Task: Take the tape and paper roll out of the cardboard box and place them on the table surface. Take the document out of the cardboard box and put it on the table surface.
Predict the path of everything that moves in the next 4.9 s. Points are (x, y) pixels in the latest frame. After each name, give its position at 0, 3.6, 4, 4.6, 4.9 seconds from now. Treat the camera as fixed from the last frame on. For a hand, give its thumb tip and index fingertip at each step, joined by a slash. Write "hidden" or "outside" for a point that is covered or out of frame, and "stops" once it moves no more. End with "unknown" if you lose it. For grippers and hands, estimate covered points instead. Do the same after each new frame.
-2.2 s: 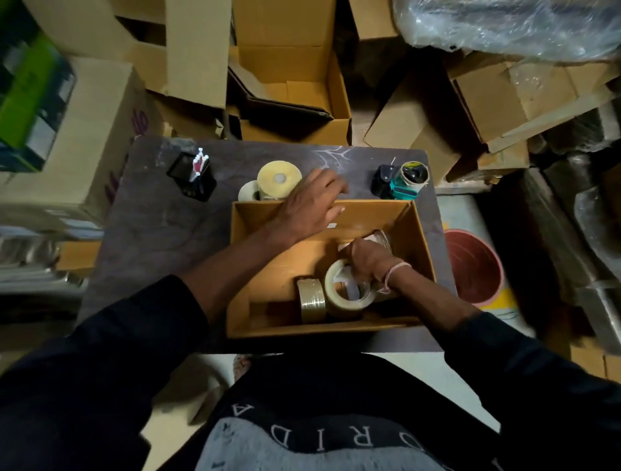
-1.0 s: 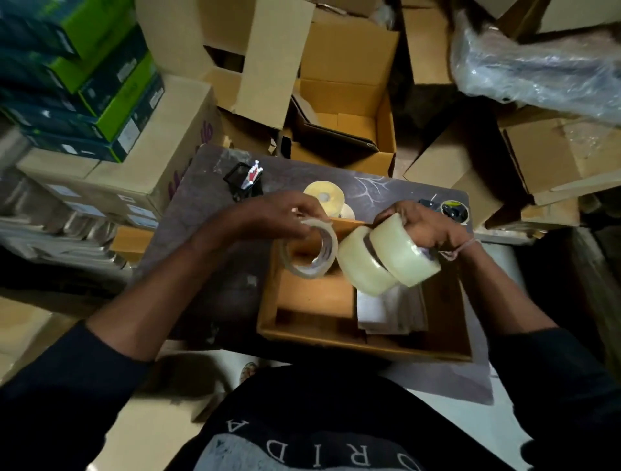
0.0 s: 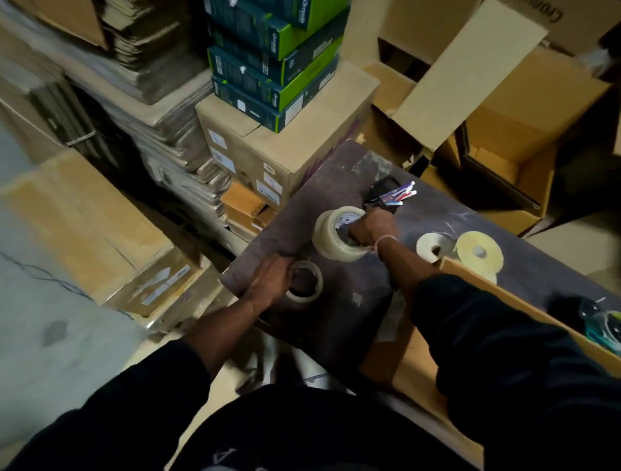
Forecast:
thin clear tape roll: (304, 282) (324, 262) stops
left hand: (289, 265)/(291, 266) (487, 388)/(472, 359) (491, 398)/(477, 349) (492, 401)/(478, 347) (492, 394)/(465, 327)

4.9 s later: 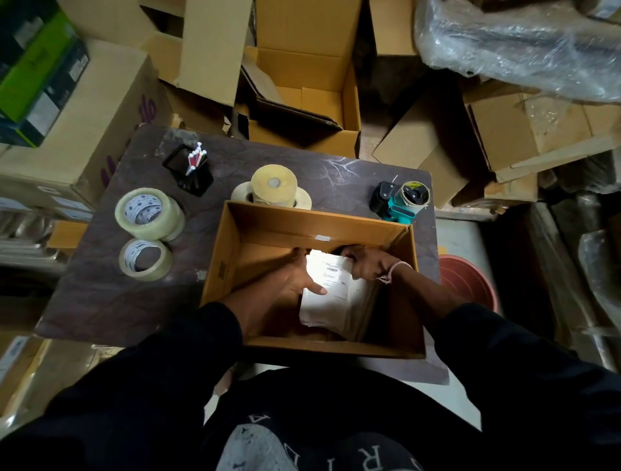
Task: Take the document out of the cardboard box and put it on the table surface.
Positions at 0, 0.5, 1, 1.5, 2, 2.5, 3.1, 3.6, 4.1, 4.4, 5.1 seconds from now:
stack of white documents: (333, 291) (309, 277) (278, 215) (217, 192) (216, 193) (222, 181) (169, 189) (101, 264) (93, 297) stops
left hand: (328, 294)/(303, 251) (301, 282)/(298, 257) (265, 220)/(249, 187) (189, 205)/(176, 168) (181, 200)/(180, 178) (183, 196)/(174, 164) (137, 196)/(145, 189) (61, 282)/(66, 277) (65, 312)/(59, 309) (73, 309)/(57, 317) (103, 244)/(106, 243)
right hand: (351, 275)/(344, 266) (337, 277)/(330, 270) (296, 217)/(290, 197) (232, 205)/(233, 179) (215, 209)/(218, 181) (219, 201)/(231, 177) (173, 194)/(180, 191) (102, 253)/(117, 240) (96, 288)/(97, 262) (107, 289)/(100, 272) (145, 219)/(138, 212)

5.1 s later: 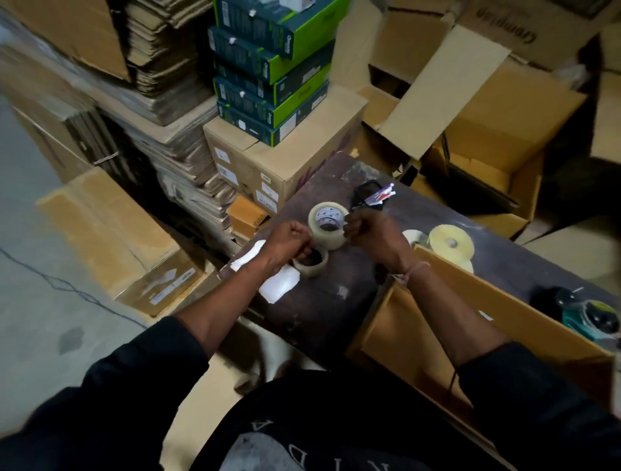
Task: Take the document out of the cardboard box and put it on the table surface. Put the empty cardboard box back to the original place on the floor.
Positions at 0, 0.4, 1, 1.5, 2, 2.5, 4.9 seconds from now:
open brown cardboard box: (475, 354) (475, 354) (475, 354) (475, 354) (475, 354) (475, 354) (479, 389)
left hand: (307, 236)/(309, 236) (430, 231)/(435, 230) (582, 311)/(573, 304) (575, 333)/(541, 325) (587, 325)/(572, 319) (598, 343)/(572, 280) (488, 323)/(484, 312)
right hand: (352, 233)/(347, 224) (479, 267)/(480, 249) outside (588, 365)/(588, 360) outside/(616, 358) (593, 323)/(605, 298) (585, 365)/(579, 367)

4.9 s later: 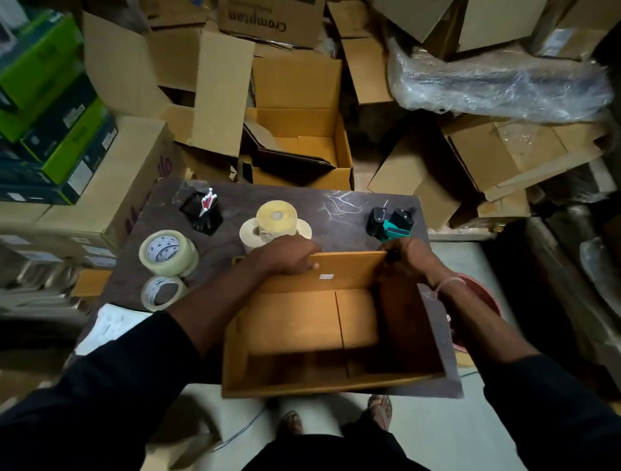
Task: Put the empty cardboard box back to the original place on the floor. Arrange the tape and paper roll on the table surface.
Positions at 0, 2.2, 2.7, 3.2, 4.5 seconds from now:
open brown cardboard box: (330, 320) (449, 440) (420, 397) (393, 415) (393, 415)
left hand: (316, 265)/(315, 258) (477, 405)/(472, 396) unknown
right hand: (388, 257)/(385, 261) (514, 435)/(514, 435) (477, 401)/(475, 400) (507, 413)/(508, 401) (401, 287)/(402, 275)

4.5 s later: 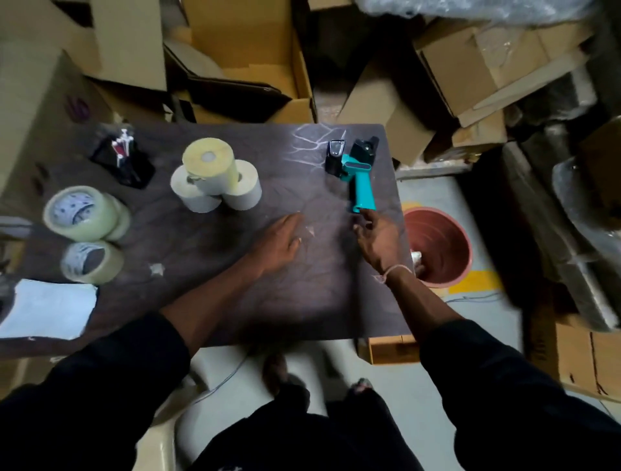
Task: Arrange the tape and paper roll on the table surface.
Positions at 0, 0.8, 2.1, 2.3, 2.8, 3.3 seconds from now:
thick clear tape roll: (78, 211) (78, 211) (78, 211) (78, 211) (75, 208) (93, 229)
yellow paper roll: (211, 164) (208, 161) (214, 140) stops
white paper roll: (194, 189) (185, 181) (196, 165) stops
white paper roll: (242, 185) (229, 183) (243, 165) stops
left hand: (298, 240)/(299, 217) (221, 188)/(178, 174) (201, 233)/(161, 207) (175, 240)/(147, 213) (35, 212)/(10, 200) (56, 244)/(47, 234)
right hand: (359, 228)/(361, 214) (220, 202)/(243, 156) (216, 233)/(230, 189) (203, 247)/(209, 209) (62, 208)/(88, 195) (84, 228)/(108, 217)

